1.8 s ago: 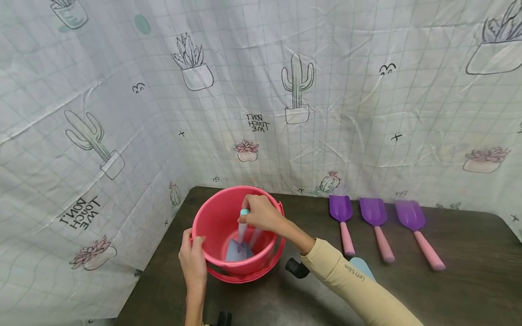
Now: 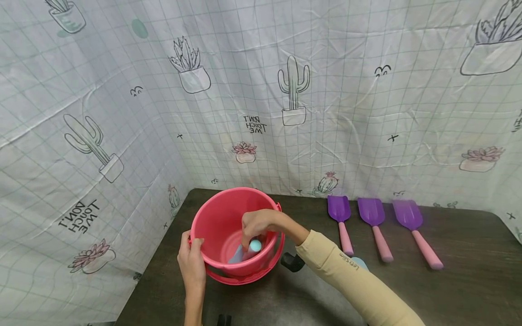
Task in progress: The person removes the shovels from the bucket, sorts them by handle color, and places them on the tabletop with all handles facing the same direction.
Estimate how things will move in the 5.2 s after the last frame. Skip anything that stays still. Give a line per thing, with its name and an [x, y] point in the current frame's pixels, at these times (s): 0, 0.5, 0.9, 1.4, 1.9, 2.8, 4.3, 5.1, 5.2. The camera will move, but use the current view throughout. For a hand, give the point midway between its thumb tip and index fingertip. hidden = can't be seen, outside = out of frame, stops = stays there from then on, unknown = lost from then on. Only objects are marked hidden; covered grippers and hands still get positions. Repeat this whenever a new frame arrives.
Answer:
light blue shovel: [246, 253] [245, 252] [240, 248] [238, 235] [247, 224] [269, 205] [317, 203] [343, 208] [346, 207]
right hand: [258, 244] [254, 247] [251, 242] [257, 228] [269, 222] [286, 216] [335, 215] [360, 222] [364, 222]

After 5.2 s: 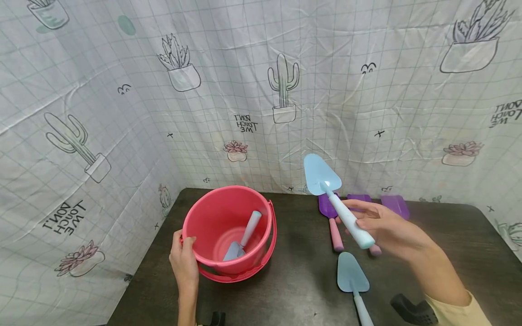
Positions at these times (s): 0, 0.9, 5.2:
light blue shovel: [337, 201] [355, 212] hidden
right hand: [354, 214] [372, 225] unknown

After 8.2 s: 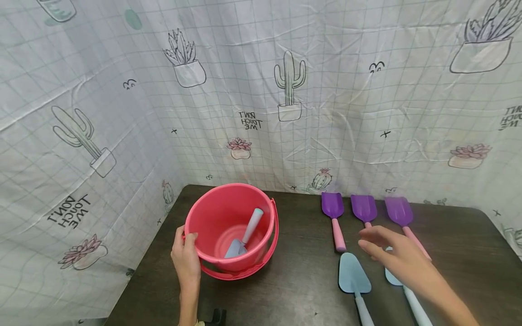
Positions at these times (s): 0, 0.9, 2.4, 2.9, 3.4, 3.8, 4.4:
right hand: [366, 237] [331, 211] [282, 211] [266, 216] [258, 221] [255, 222] [251, 214]

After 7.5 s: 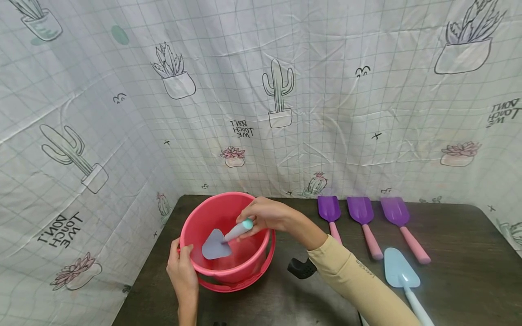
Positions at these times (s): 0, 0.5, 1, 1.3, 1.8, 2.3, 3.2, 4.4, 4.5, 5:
light blue shovel: [228, 237] [228, 230] [229, 229] [232, 227] [235, 222] [246, 214] [285, 204] [353, 197] [362, 202] [393, 225]
right hand: [247, 221] [250, 219] [250, 220] [253, 220] [261, 218] [267, 224] [309, 215] [376, 211] [385, 214] [414, 236]

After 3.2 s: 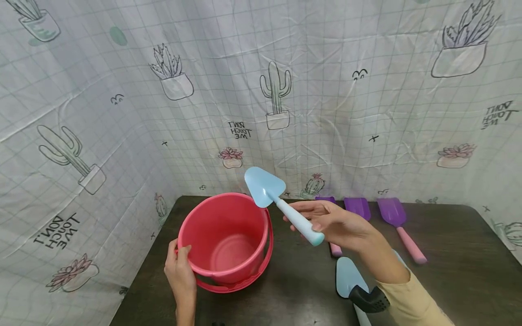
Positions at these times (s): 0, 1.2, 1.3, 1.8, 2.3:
light blue shovel: [282, 206] [350, 198] [358, 204] [389, 226] hidden
right hand: [306, 216] [373, 213] [381, 216] [410, 238] unknown

